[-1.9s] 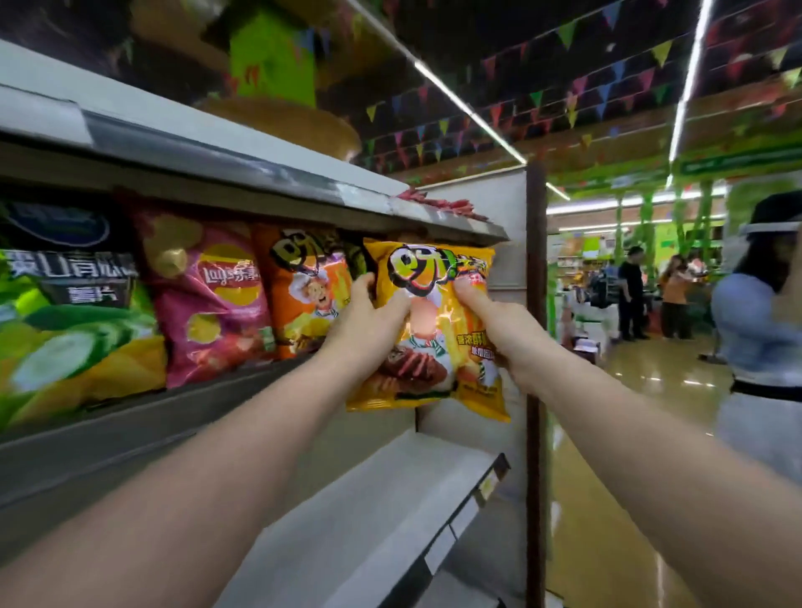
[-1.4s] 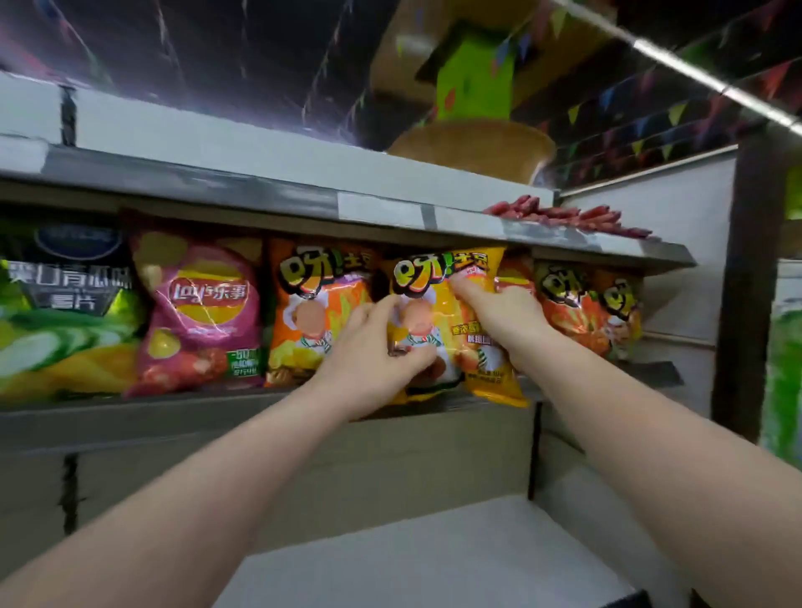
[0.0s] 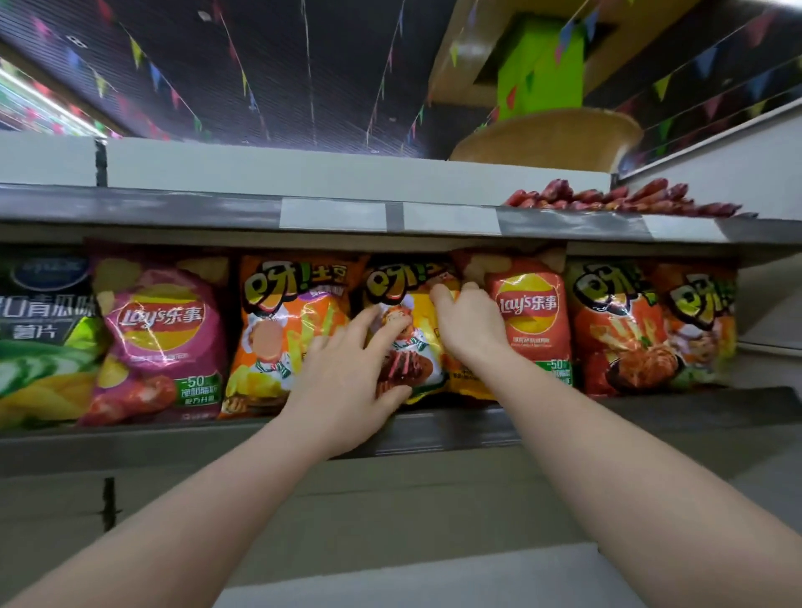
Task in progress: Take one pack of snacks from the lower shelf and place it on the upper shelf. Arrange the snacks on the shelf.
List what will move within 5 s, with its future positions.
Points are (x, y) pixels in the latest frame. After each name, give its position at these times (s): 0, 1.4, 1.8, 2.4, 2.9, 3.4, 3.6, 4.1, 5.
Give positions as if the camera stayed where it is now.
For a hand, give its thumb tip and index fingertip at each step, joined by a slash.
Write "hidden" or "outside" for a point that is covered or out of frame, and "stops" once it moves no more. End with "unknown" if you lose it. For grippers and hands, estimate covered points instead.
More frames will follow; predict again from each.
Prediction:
red Lay's chip bag: (524, 320) (524, 320) (525, 321) (525, 323) (534, 327) (543, 323) (541, 322) (533, 322) (537, 329)
left hand: (417, 375)/(411, 297) (407, 401)/(397, 349) (501, 353)/(489, 278) (539, 359)/(508, 265) (546, 354)/(504, 276) (538, 344)/(509, 266) (529, 330)/(478, 264) (527, 341)/(471, 275) (551, 318)/(501, 296)
right hand: (441, 279)/(454, 292) (443, 297)/(439, 271) (504, 299)/(523, 260) (504, 294)/(518, 267) (505, 294)/(522, 288) (526, 291)/(536, 251) (550, 294)/(581, 269) (543, 297)/(572, 285) (540, 278)/(545, 300)

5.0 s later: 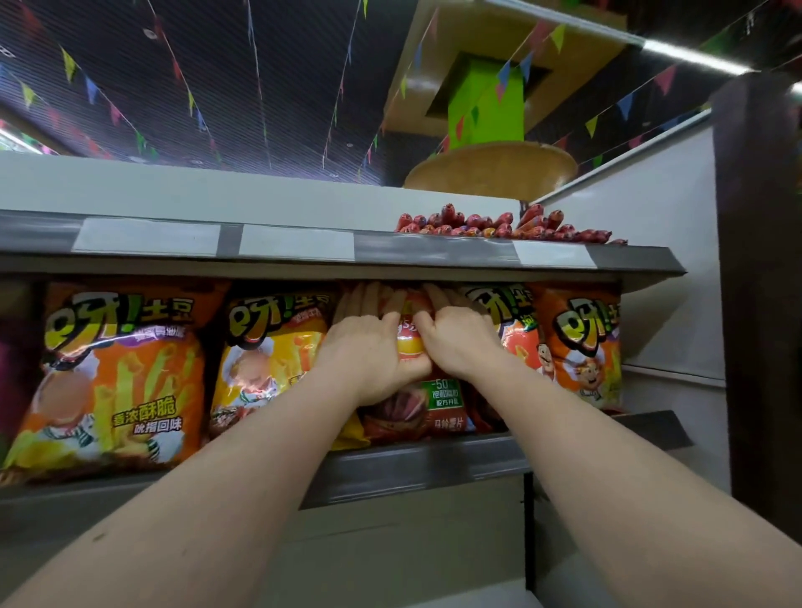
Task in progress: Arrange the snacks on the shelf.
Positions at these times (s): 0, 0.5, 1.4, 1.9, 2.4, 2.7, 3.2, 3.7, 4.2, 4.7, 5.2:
red Lay's chip bag: (414, 361) (418, 363) (411, 359) (421, 362) (351, 373) hidden hidden hidden hidden hidden hidden
pink Lay's chip bag: outside outside outside outside outside outside (7, 378) (17, 381) (8, 384) stops
left hand: (430, 349)/(386, 325) (440, 348)/(404, 293) (535, 392)/(502, 323) (276, 401)/(224, 331) outside outside outside outside outside outside outside
right hand: (422, 306)/(435, 328) (430, 297)/(448, 292) (577, 327)/(608, 315) (401, 352)/(402, 313) outside/(17, 337) outside outside outside outside outside outside

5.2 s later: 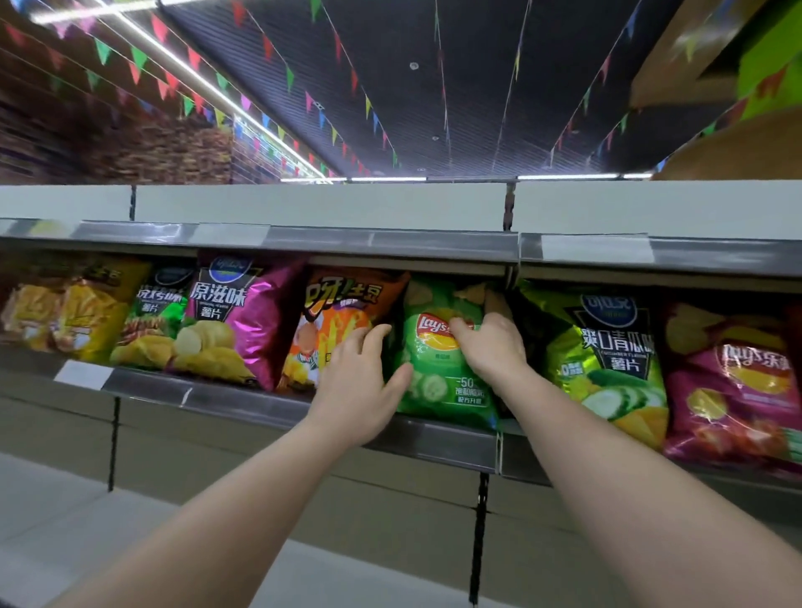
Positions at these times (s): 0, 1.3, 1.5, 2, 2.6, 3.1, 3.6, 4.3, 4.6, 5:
green Lay's chip bag: (446, 353) (487, 354) (487, 354) (499, 357) (492, 355) (474, 350) (485, 351) (485, 351) hidden hidden
magenta original flavor chip bag: (232, 321) (240, 318) (248, 321) (255, 321) (252, 320) (241, 319) stops
green and black barbecue chip bag: (153, 316) (153, 316) (153, 316) (153, 316) (153, 316) (153, 316) (135, 310) (90, 313) (127, 310) (153, 315)
yellow potato stick bag: (98, 311) (98, 311) (98, 311) (98, 311) (98, 311) (98, 311) (98, 311) (80, 307) (107, 309) (134, 314)
left hand: (407, 359)/(385, 317) (268, 290)/(246, 254) (282, 305)/(251, 266) (289, 316)/(257, 277) (275, 304)/(252, 272) (262, 300)/(239, 260) (167, 312)/(151, 271) (45, 315)/(41, 288) (26, 298)/(28, 277) (82, 281)/(92, 280)
right hand: (455, 314)/(471, 332) (457, 311)/(470, 342) (452, 308)/(472, 341) (462, 321)/(485, 341) (456, 311)/(492, 331) (391, 312)/(439, 290) (235, 318)/(283, 288) (90, 297)/(130, 265) (117, 294)/(161, 271) (135, 284)/(195, 271)

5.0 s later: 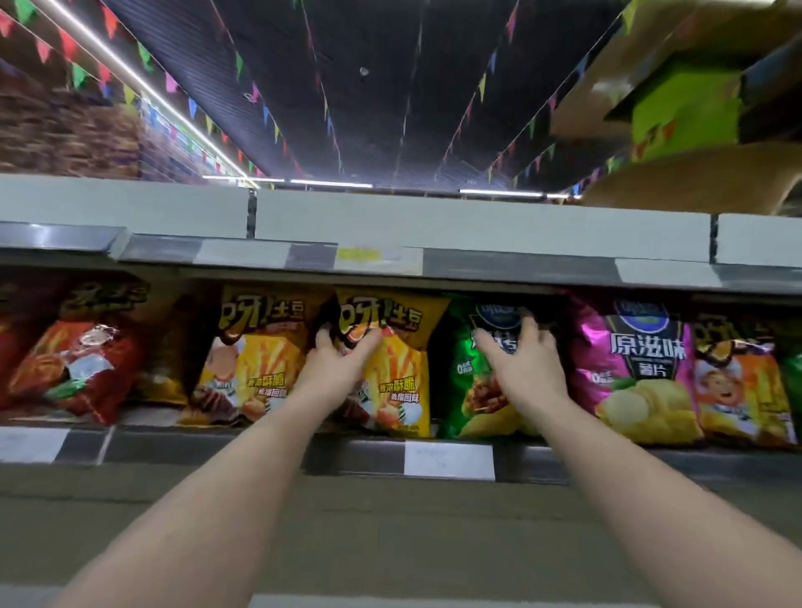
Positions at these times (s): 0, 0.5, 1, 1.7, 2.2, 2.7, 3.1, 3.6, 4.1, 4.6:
yellow potato stick bag: (386, 364) (398, 367) (396, 364) (410, 361) (420, 368) (416, 370) (412, 364) (419, 362) stops
yellow potato stick bag: (254, 355) (254, 355) (254, 355) (264, 356) (287, 362) (297, 361) (291, 358) (281, 357) (291, 357) (291, 357)
red tomato potato stick bag: (85, 351) (85, 351) (85, 351) (85, 351) (85, 351) (85, 351) (85, 351) (85, 351) (85, 351) (104, 347)
left hand: (377, 328)/(328, 321) (400, 334)/(352, 341) (401, 330)/(337, 314) (225, 311)/(196, 323) (262, 323)/(268, 354) (271, 332)/(277, 364) (251, 309)/(245, 324) (192, 324)/(164, 307) (0, 335)/outside outside
right hand: (476, 329)/(522, 309) (457, 350)/(514, 320) (457, 338)/(509, 302) (376, 322)/(438, 312) (375, 330)/(434, 337) (375, 330)/(427, 345) (377, 320)/(432, 318) (252, 330)/(296, 292) (122, 334)/(178, 299) (137, 306)/(175, 331)

